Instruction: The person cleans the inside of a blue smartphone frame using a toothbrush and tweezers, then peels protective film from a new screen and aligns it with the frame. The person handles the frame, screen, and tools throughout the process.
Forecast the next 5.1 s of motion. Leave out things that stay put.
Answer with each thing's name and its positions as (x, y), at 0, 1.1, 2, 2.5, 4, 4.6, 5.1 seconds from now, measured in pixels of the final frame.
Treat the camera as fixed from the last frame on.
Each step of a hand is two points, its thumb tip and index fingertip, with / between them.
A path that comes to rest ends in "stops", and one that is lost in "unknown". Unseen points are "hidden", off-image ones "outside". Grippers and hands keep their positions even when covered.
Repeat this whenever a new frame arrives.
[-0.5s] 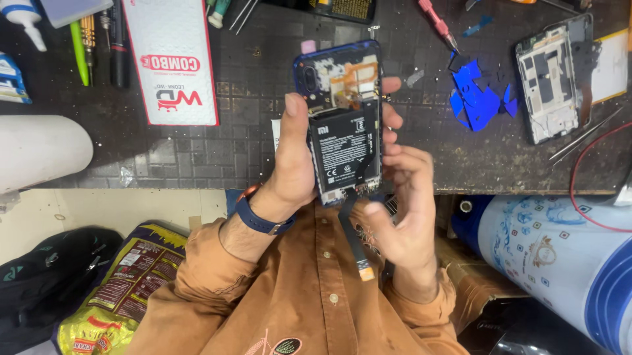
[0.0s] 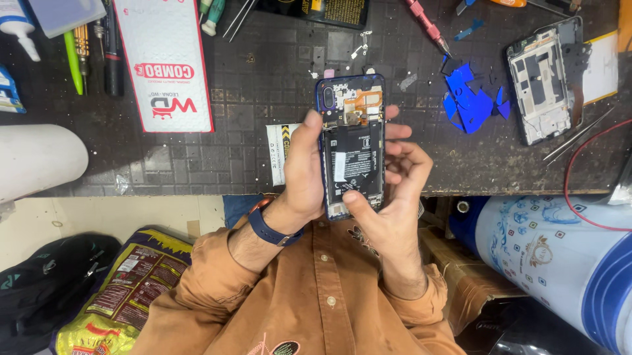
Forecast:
blue smartphone with open back: (353, 147) (368, 174) (354, 176) (347, 174) (330, 151) (350, 171) (352, 174)
left hand: (312, 114)/(389, 106) (368, 181)/(391, 139) (312, 173)/(353, 125) (296, 171)/(347, 126) (264, 125)/(360, 100) (329, 150)/(369, 125) (332, 152)/(370, 131)
right hand: (343, 192)/(397, 143) (386, 194)/(369, 164) (348, 212)/(361, 173) (348, 218)/(352, 180) (322, 214)/(383, 161) (363, 200)/(374, 165) (367, 204)/(377, 166)

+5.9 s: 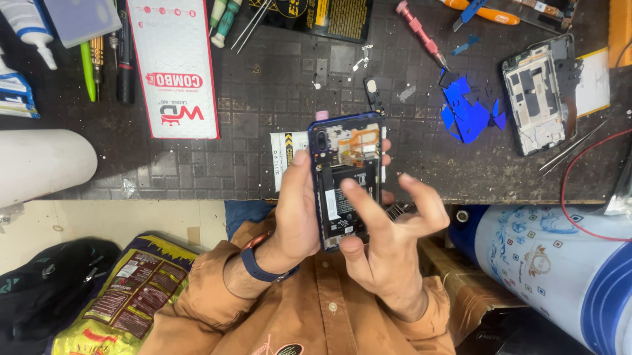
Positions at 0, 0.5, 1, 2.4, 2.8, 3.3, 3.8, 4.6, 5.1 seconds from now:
blue smartphone with open back: (348, 181) (362, 205) (352, 199) (362, 202) (361, 201) (362, 200) (359, 201) (357, 199) (359, 208)
left hand: (300, 150)/(361, 130) (326, 154)/(391, 165) (330, 158)/(381, 164) (357, 171)/(377, 155) (359, 179)/(375, 158) (358, 174)/(375, 157) (356, 178)/(376, 170) (353, 186)/(369, 170) (335, 195)/(370, 164)
right hand: (345, 239)/(358, 184) (376, 236)/(357, 182) (382, 252)/(347, 194) (393, 208)/(380, 168) (384, 210)/(375, 170) (383, 203)/(389, 168) (381, 201)/(381, 180) (393, 210)/(389, 185) (380, 216)/(356, 201)

